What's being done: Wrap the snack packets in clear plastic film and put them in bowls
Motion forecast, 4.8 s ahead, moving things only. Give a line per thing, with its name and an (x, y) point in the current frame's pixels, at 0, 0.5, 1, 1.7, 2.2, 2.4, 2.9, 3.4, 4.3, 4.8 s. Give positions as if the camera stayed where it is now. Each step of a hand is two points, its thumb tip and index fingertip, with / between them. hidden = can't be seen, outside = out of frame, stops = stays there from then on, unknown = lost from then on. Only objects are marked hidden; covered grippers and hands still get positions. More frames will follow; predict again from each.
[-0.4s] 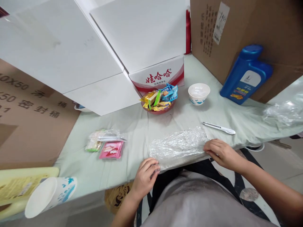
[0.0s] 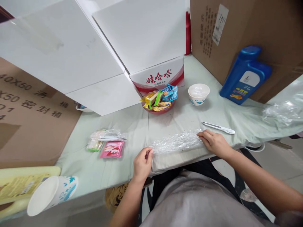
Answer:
clear plastic film sheet: (177, 143) (175, 141) (178, 137) (186, 157) (179, 148) (177, 145) (176, 142) (175, 139) (163, 129) (159, 131)
left hand: (151, 151)/(151, 150) (150, 142)/(148, 139) (167, 149)/(167, 143) (177, 149)/(179, 138) (171, 164)/(179, 154) (170, 162)/(172, 145) (174, 160)/(182, 155) (173, 157)/(176, 152) (160, 127)/(159, 125) (158, 126)/(158, 125)
right hand: (201, 137)/(197, 136) (196, 129)/(196, 128) (182, 153)/(181, 134) (210, 177)/(202, 182) (178, 141)/(172, 143) (170, 131)/(165, 132) (167, 131)/(165, 130) (169, 125)/(168, 127) (166, 132)/(165, 120) (166, 145)/(158, 129)

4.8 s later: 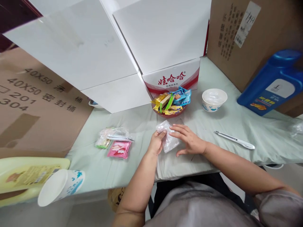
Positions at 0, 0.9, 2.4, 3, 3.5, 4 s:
clear plastic film sheet: (168, 137) (178, 140) (176, 140) (211, 95) hidden hidden
left hand: (168, 131)/(168, 129) (175, 137)/(176, 133) (173, 134)/(171, 133) (174, 133)/(172, 133) (175, 135)/(175, 134) (173, 142)/(174, 138)
right hand: (175, 153)/(169, 135) (175, 139)/(175, 130) (176, 133)/(176, 133) (216, 90)/(217, 88) (202, 104)/(206, 101) (184, 148)/(184, 150)

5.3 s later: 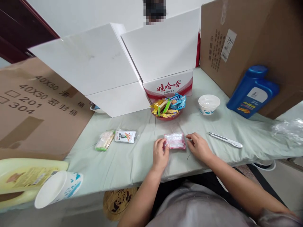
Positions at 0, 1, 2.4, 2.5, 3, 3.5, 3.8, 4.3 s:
clear plastic film sheet: (175, 141) (175, 141) (176, 145) (173, 147) (183, 158) (186, 162) stops
pink snack packets: (175, 141) (175, 142) (183, 142) (182, 143) (187, 143) (187, 143) (187, 145) (187, 147)
white utility knife: (225, 140) (206, 137) (225, 140) stops
left hand: (167, 145)/(166, 140) (169, 146)/(167, 140) (170, 147)/(169, 142) (164, 145)/(166, 145) (166, 180)/(173, 185) (170, 162)/(174, 157) (174, 164)/(172, 146) (174, 164)/(168, 144)
right hand: (188, 140)/(186, 138) (203, 136)/(201, 134) (186, 141)/(185, 137) (185, 140)/(185, 141) (207, 155)/(209, 154) (204, 142)/(200, 130) (197, 149)/(190, 139) (190, 141)/(187, 139)

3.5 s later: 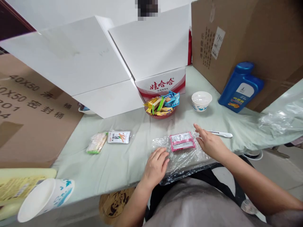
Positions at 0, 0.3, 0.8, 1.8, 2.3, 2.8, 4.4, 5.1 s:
clear plastic film sheet: (182, 158) (183, 158) (181, 158) (168, 120) (172, 138) (177, 123) (168, 116) (170, 144)
pink snack packets: (182, 141) (182, 142) (183, 144) (185, 115) (182, 131) (180, 103) (171, 101) (171, 101)
black smartphone with red edge: hidden hidden hidden hidden hidden outside (118, 207) (118, 207)
left hand: (167, 160)/(170, 154) (170, 161)/(168, 143) (170, 162)/(164, 142) unknown
right hand: (198, 137)/(194, 126) (192, 145)/(185, 135) (185, 137)/(183, 135) (180, 117)/(176, 110) (185, 139)/(177, 125) (174, 107)/(178, 95) (184, 111)/(180, 109) (193, 154)/(186, 156)

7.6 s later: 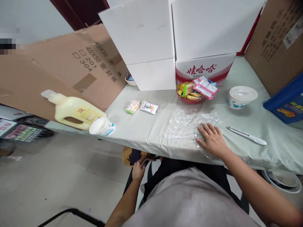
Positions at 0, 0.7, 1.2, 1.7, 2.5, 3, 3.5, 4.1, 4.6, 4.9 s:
clear plastic film sheet: (190, 127) (192, 126) (192, 126) (192, 125) (189, 128) (186, 132) (187, 132) (189, 130) (186, 139) (184, 127)
black smartphone with red edge: (135, 156) (135, 157) (135, 156) (136, 155) (137, 141) (138, 129) (144, 125) (142, 128) stops
left hand: (144, 164)/(141, 160) (143, 165)/(136, 161) (142, 164)/(135, 160) (142, 159)/(131, 156) unknown

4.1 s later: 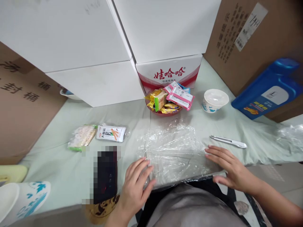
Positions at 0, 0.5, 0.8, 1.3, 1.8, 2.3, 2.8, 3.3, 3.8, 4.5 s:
clear plastic film sheet: (174, 154) (174, 170) (168, 155) (165, 150) (166, 149) (168, 152) (176, 160) (179, 153) (179, 159) (177, 156)
left hand: (151, 179)/(153, 168) (142, 196)/(149, 193) (133, 169)/(136, 171) (135, 155)/(134, 155) (143, 155)/(143, 150) (164, 161)/(162, 146) (163, 178)/(160, 160) (158, 183)/(167, 174) (156, 182)/(159, 172) (149, 164)/(149, 160)
right hand: (211, 178)/(204, 156) (218, 184)/(209, 182) (201, 151)/(197, 148) (189, 135)/(188, 130) (187, 135)/(187, 130) (179, 150)/(178, 138) (196, 178)/(187, 152) (196, 177)/(189, 152) (212, 175)/(205, 168) (213, 155)/(208, 155)

